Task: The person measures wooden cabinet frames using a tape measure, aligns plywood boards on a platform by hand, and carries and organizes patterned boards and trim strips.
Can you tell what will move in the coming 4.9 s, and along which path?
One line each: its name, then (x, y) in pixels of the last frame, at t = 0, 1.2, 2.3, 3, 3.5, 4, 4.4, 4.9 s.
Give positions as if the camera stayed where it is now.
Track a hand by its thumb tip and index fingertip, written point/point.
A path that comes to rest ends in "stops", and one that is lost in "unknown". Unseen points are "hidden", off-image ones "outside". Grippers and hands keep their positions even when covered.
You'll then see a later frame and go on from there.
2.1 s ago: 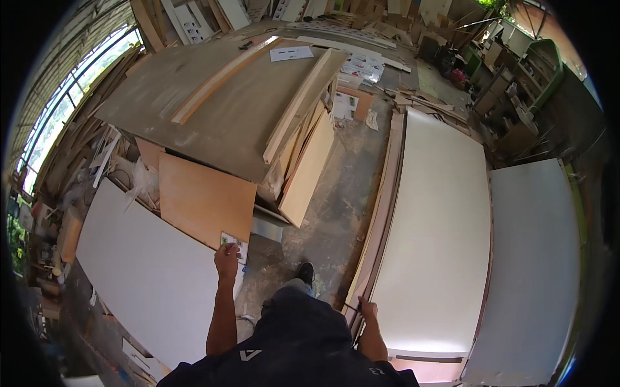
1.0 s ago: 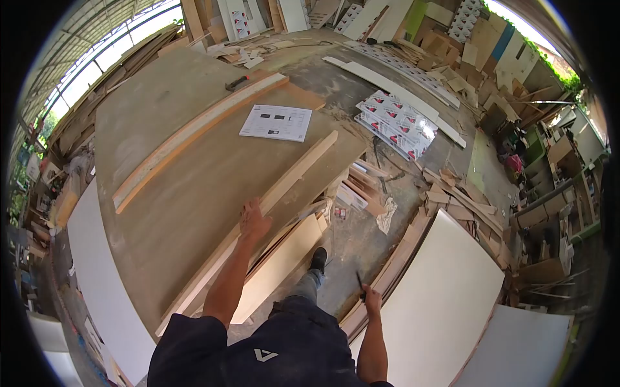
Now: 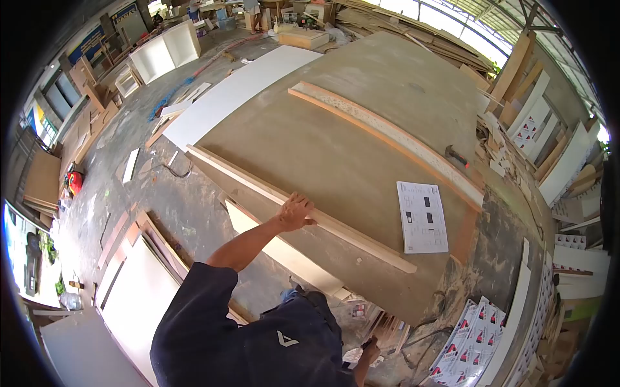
left hand: (316, 225)/(314, 207) (429, 294)/(434, 280) outside outside (513, 329)/(510, 329) (516, 288)/(512, 292) (534, 255)/(531, 260) (542, 228)/(540, 230)
right hand: (374, 337)/(364, 342) outside outside outside (501, 362)/(499, 363) (533, 320)/(531, 318) (537, 298)/(536, 298) (546, 266)/(543, 268)

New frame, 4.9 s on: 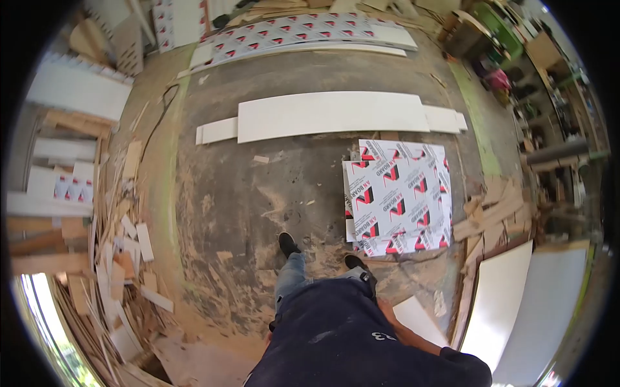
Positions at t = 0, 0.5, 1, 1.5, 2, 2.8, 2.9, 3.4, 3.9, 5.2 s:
white boards with red and black logo film: (392, 198) (392, 198) (392, 198) (392, 198) (392, 198) (392, 198) (392, 199) (395, 195) (397, 199) (433, 165)
left hand: (280, 324)/(289, 326) (226, 273)/(232, 283) (286, 195)/(284, 211) (367, 165)/(359, 167) (380, 159)/(378, 155) (376, 173)/(375, 167) (375, 173)/(374, 167) (376, 171)/(375, 161) (377, 174)/(374, 164) (438, 165)/(436, 163)
right hand: (372, 305)/(372, 299) (333, 325)/(334, 319) (386, 256)/(372, 262) (417, 223)/(410, 231) (387, 224)/(386, 228) (378, 226)/(383, 235) (379, 226)/(384, 235) (380, 223)/(385, 232) (381, 226)/(380, 237) (406, 170)/(411, 177)

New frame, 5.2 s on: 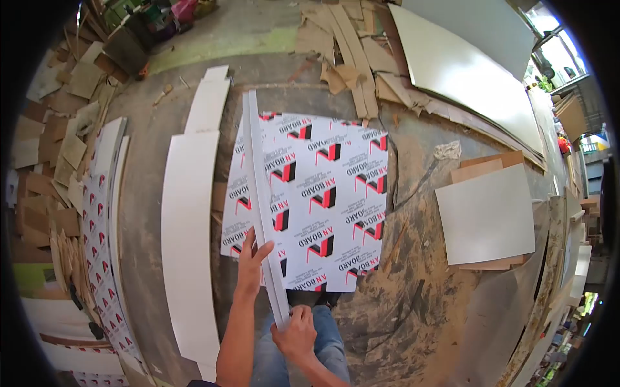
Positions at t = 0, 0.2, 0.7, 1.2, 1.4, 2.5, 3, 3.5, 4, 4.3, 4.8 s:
white boards with red and black logo film: (263, 208) (256, 177) (298, 221) (418, 365) outside (496, 312) (524, 219) (529, 150) (542, 141) (548, 140) (562, 156)
left hand: (268, 244)/(262, 228) (268, 231)/(256, 219) (234, 256)/(244, 255) (250, 294)/(251, 300) (314, 240)/(312, 246) (453, 252)/(448, 256) (490, 105)/(488, 110) (557, 120)/(562, 117) (565, 115)/(569, 118) (571, 123)/(575, 127) (580, 140)/(583, 145)
right hand: (278, 320)/(292, 312) (251, 282)/(271, 271) (344, 296)/(350, 287) outside outside (534, 342)/(534, 340) (570, 228)/(569, 230) (570, 142)/(570, 146) (573, 124)/(574, 131) (576, 125)/(576, 132) (583, 138)/(583, 143)

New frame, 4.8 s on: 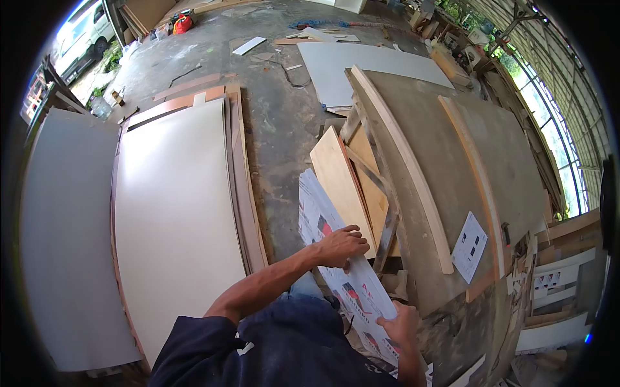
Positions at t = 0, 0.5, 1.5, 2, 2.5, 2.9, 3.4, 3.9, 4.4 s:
white boards with red and black logo film: (351, 276) (338, 136) (292, 13) outside outside outside outside outside outside
left hand: (346, 271)/(359, 254) (332, 152)/(343, 142) (298, 23)/(304, 20) (292, 1)/outside outside outside outside (254, 4)/(252, 5) outside
right hand: (380, 320)/(387, 310) (361, 189)/(366, 182) (309, 37)/(315, 37) (301, 11)/(306, 11) outside outside outside outside outside

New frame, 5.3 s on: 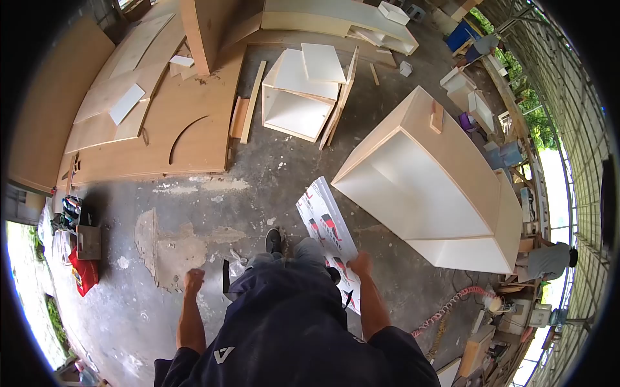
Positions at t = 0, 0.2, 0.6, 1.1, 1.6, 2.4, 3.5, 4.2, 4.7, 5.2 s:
white boards with red and black logo film: (332, 242) (338, 217) (343, 194) (345, 187) (349, 196) (325, 179) stops
left hand: (202, 271)/(202, 273) (213, 215)/(211, 214) (254, 235)/(250, 238) (275, 275)/(271, 279) (281, 261)/(277, 266) (202, 258)/(205, 261) (77, 234)/(80, 235) (46, 160)/(48, 162) (61, 134)/(63, 136) (83, 139)/(84, 144)
right hand: (349, 265)/(356, 257) (360, 230)/(365, 224) (366, 199)/(369, 196) (368, 188)/(370, 187) (367, 191)/(369, 189) (259, 177)/(260, 178) (84, 148)/(86, 150) (74, 129)/(73, 132) (80, 126)/(78, 129) (100, 137)/(99, 142)

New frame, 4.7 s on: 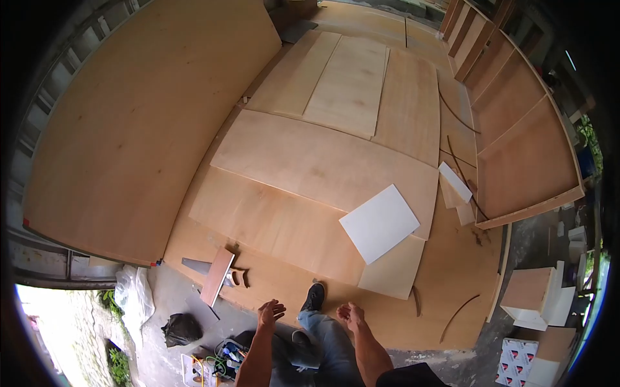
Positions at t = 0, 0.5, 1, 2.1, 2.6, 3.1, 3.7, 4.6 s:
long plywood sheet: (295, 235) (305, 230) (296, 229) (322, 187) (317, 186) (325, 178) stops
left hand: (274, 301)/(278, 302) (278, 252)/(277, 260) (269, 240)/(270, 249) (295, 203)/(293, 206) (296, 203)/(293, 205) (280, 221)/(277, 226) (298, 221)/(292, 227) (448, 163)/(440, 167)
right hand: (351, 302)/(343, 306) (337, 276)/(331, 281) (337, 271)/(330, 275) (362, 223)/(354, 227) (363, 225)/(354, 228) (343, 249)/(338, 255) (419, 277)/(415, 282) (492, 143)/(491, 148)

